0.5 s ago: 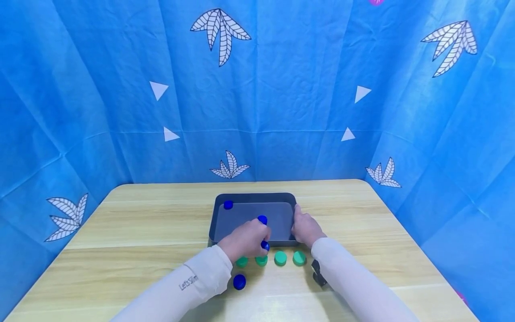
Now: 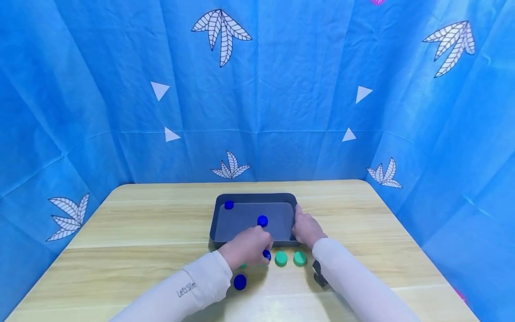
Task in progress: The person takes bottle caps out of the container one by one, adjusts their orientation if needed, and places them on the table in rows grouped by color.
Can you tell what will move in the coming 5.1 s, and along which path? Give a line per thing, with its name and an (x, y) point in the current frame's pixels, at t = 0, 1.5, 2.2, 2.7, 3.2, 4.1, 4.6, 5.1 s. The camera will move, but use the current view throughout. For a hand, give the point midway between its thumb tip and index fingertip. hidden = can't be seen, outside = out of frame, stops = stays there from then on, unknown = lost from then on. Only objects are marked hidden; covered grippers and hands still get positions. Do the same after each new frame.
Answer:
blue bottle cap: (266, 255) (265, 278) (264, 281) stops
left hand: (263, 260) (261, 285) (260, 286) (266, 273) (264, 229) (214, 225) (218, 226) (219, 227)
right hand: (294, 217) (295, 217) (295, 217) (295, 216) (295, 217) (260, 218) (257, 224) (260, 224)

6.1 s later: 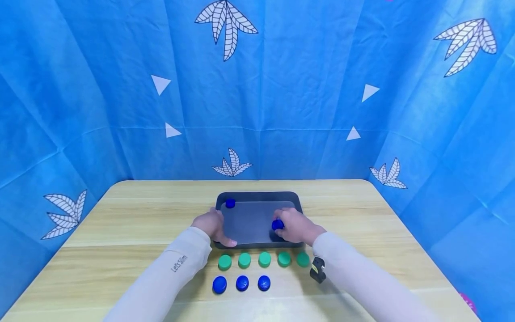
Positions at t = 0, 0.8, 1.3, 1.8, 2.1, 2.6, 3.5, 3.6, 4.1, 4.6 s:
blue bottle cap: (278, 224) (281, 241) (286, 257) (287, 272) (288, 279) stops
blue bottle cap: (230, 204) (230, 204) (230, 204) (230, 204) (230, 204) (230, 204) (230, 204) (230, 204) (230, 204) (239, 210)
left hand: (222, 231) (222, 229) (223, 229) (223, 230) (223, 230) (222, 230) (224, 228) (224, 226) (231, 212) (232, 219)
right hand: (271, 227) (276, 245) (282, 264) (284, 280) (284, 287) (283, 287) (300, 220) stops

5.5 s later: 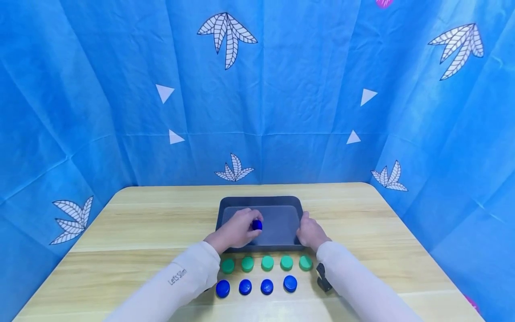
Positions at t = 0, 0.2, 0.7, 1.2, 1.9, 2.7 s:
blue bottle cap: (257, 224) (260, 231) (272, 244) (286, 255) (299, 265) (311, 278)
left hand: (258, 229) (261, 236) (267, 250) (280, 260) (294, 272) (306, 284)

